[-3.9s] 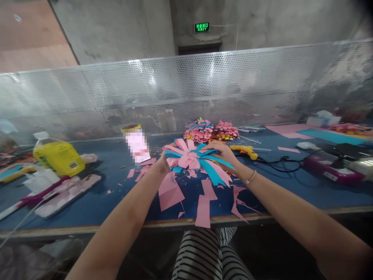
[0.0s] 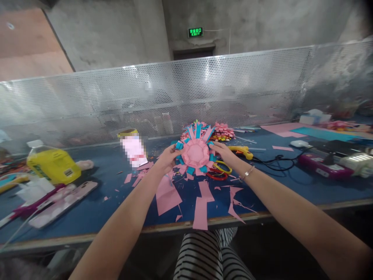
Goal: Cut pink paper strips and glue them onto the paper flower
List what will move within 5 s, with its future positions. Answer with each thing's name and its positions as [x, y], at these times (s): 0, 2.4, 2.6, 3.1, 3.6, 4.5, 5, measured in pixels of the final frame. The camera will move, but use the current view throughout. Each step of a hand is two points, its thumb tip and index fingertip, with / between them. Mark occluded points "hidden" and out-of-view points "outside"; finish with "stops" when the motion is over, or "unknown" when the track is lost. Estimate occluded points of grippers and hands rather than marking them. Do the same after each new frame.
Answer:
pink and blue paper flower: [196, 152] [190, 167] stops
left hand: [186, 152]/[184, 148] [182, 162]/[182, 155] [182, 160]/[179, 152] [198, 158]/[196, 159] [194, 154]/[194, 157] [192, 157]/[190, 158] [173, 150]/[170, 155]
right hand: [209, 147]/[209, 150] [209, 153]/[210, 151] [209, 152]/[209, 150] [205, 161]/[198, 156] [203, 164]/[194, 155] [203, 165]/[193, 158] [205, 156]/[208, 156]

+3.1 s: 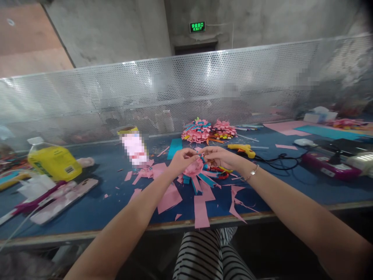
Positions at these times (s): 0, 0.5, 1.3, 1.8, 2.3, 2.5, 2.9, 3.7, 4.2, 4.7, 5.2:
pink and blue paper flower: [193, 167] [193, 167] [193, 167] [193, 167] [191, 166] [191, 165] [192, 162] [194, 158] [192, 157] [190, 153] [182, 147]
left hand: [199, 156]/[197, 157] [195, 151]/[195, 155] [193, 155]/[191, 156] [174, 148]/[170, 153] [181, 154]/[180, 156] [184, 160]/[181, 155] [185, 152]/[182, 142] [179, 142]/[184, 144] [184, 154]/[183, 142] [181, 151]/[180, 141] [173, 146]/[172, 138]
right hand: [206, 159]/[199, 154] [204, 163]/[195, 153] [204, 164]/[194, 156] [206, 154]/[209, 154] [210, 157]/[207, 157] [206, 158]/[204, 156] [204, 152]/[206, 147] [206, 155]/[206, 147] [206, 155]/[204, 147] [205, 164]/[203, 152] [208, 164]/[204, 155]

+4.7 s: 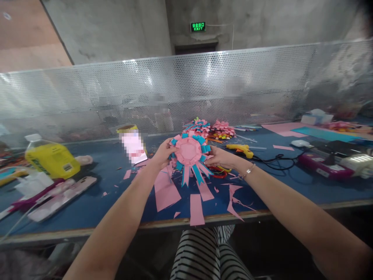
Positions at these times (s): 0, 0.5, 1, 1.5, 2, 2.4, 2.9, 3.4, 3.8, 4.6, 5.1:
pink and blue paper flower: [189, 152] [182, 146] [153, 124] [173, 134] [175, 136] [178, 151] [182, 167] stops
narrow pink paper strip: hidden hidden [200, 151] [200, 151] [200, 151] [200, 151] [200, 151] [200, 151] [200, 151] [210, 149] [202, 154]
left hand: [180, 150]/[179, 140] [173, 145]/[171, 138] [146, 133]/[146, 130] [166, 139]/[166, 132] [169, 142]/[166, 137] unknown
right hand: [204, 163]/[201, 152] [207, 163]/[203, 155] [209, 161]/[207, 157] [210, 154]/[211, 153] [213, 149]/[211, 148] [207, 156]/[205, 153] [210, 157]/[209, 158] [214, 145]/[211, 146] [208, 157]/[210, 156] [212, 141]/[210, 138] [209, 145]/[208, 136]

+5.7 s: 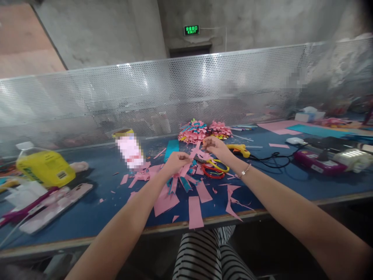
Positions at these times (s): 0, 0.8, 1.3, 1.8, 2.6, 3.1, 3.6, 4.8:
narrow pink paper strip: [192, 157] [190, 161] [183, 154] [184, 155] [185, 160] [186, 161] [186, 155] [187, 151]
yellow hot glue gun: [238, 149] [238, 149] [238, 149] [229, 144] [213, 137] [212, 136] hidden [233, 150]
left hand: [193, 160]/[191, 164] [193, 162]/[191, 167] [185, 155]/[184, 154] [184, 154]/[185, 154] [185, 159]/[187, 160] [186, 160]/[187, 161] [187, 155]/[185, 156] [190, 153]/[190, 154]
right hand: [205, 149]/[203, 144] [200, 155]/[198, 157] unknown

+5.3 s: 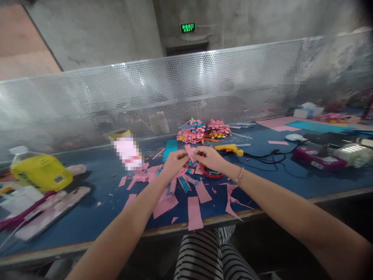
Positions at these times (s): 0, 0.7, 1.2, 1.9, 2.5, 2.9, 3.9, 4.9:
yellow hot glue gun: [231, 149] [231, 149] [231, 149] [231, 149] [228, 147] [221, 138] [208, 137] hidden
left hand: [189, 158]/[191, 161] [190, 155]/[189, 163] [195, 157]/[191, 165] [196, 156]/[192, 157] [182, 153]/[181, 155] stops
right hand: [193, 157]/[196, 160] [194, 157]/[197, 158] [193, 155]/[197, 154] [196, 149]/[202, 150] [222, 150]/[232, 150] [222, 144]/[224, 140] [212, 143]/[213, 138] unknown

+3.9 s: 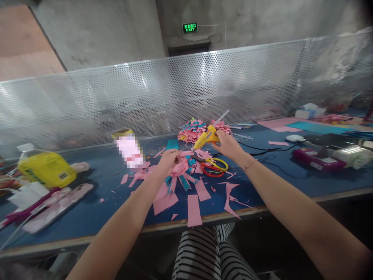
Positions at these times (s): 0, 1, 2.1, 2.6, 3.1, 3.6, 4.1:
pink and blue paper flower: [179, 169] [179, 169] [177, 166] [178, 161] [181, 161] [188, 160] [182, 150]
narrow pink paper strip: [186, 153] [186, 149] [199, 144] [200, 142] [197, 144] [199, 142] [217, 130]
yellow hot glue gun: [208, 137] hidden [238, 149] stops
left hand: [183, 152]/[178, 155] [184, 152]/[180, 153] [172, 159]/[167, 158] [173, 151]/[172, 149] [177, 149]/[173, 143] [180, 156]/[178, 146] [175, 149]/[171, 144]

